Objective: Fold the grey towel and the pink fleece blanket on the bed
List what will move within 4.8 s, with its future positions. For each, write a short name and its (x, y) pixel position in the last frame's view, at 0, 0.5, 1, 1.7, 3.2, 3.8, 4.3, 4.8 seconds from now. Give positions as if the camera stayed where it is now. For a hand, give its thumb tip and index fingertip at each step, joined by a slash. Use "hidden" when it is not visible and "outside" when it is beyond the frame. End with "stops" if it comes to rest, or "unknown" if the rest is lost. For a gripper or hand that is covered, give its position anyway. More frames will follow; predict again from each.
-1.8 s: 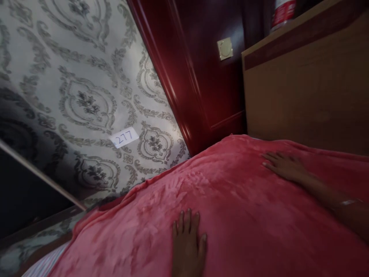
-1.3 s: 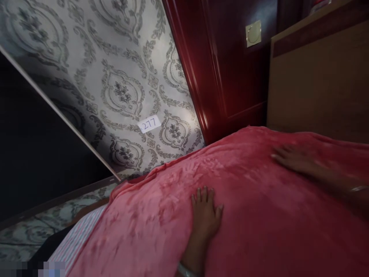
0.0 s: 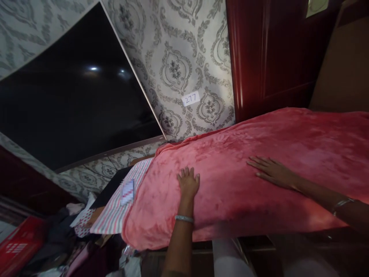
left hand: (197, 174)/(192, 168) (197, 174)/(193, 168) (195, 174)/(191, 167) (194, 174)/(191, 168) (195, 170)/(190, 165) (186, 174)/(181, 169) stops
right hand: (254, 173)/(246, 163) (254, 173)/(246, 163) (252, 173)/(244, 162) (249, 158)/(244, 150) (249, 155)/(246, 152) (250, 158)/(246, 156) unknown

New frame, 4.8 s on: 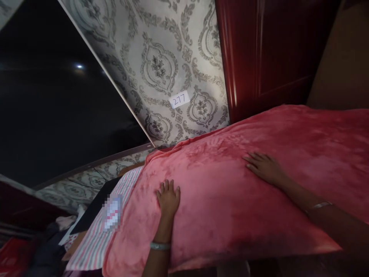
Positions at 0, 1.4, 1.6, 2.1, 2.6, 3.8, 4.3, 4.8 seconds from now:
left hand: (176, 189)/(172, 181) (209, 184)/(204, 174) (209, 184)/(204, 174) (205, 183)/(202, 174) (199, 181)/(201, 175) (201, 181)/(201, 175) (205, 183)/(202, 175) (215, 180)/(210, 170)
right hand: (247, 164)/(242, 158) (261, 160)/(257, 153) (273, 158)/(270, 151) (246, 166)/(244, 158) (209, 202)/(202, 183) (237, 183)/(230, 171) (244, 174)/(241, 163) (246, 175)/(243, 164)

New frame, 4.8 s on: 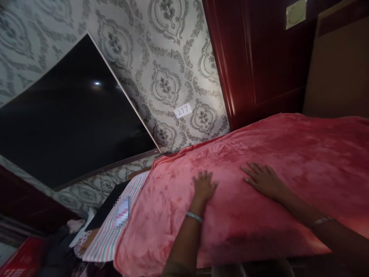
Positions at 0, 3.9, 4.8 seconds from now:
pink fleece blanket: (245, 196) (232, 214) (228, 218)
left hand: (216, 183)/(212, 174) (176, 211)/(175, 220) (98, 190)/(97, 196)
right hand: (245, 178)/(243, 168) (248, 180)/(243, 172) (217, 186)/(215, 166)

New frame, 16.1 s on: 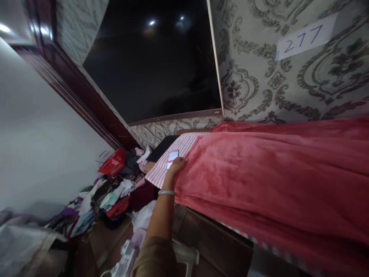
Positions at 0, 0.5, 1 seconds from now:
pink fleece blanket: (283, 181) (297, 188) (345, 192)
left hand: (188, 160)/(185, 163) (183, 175)/(180, 175) (185, 176)/(184, 176)

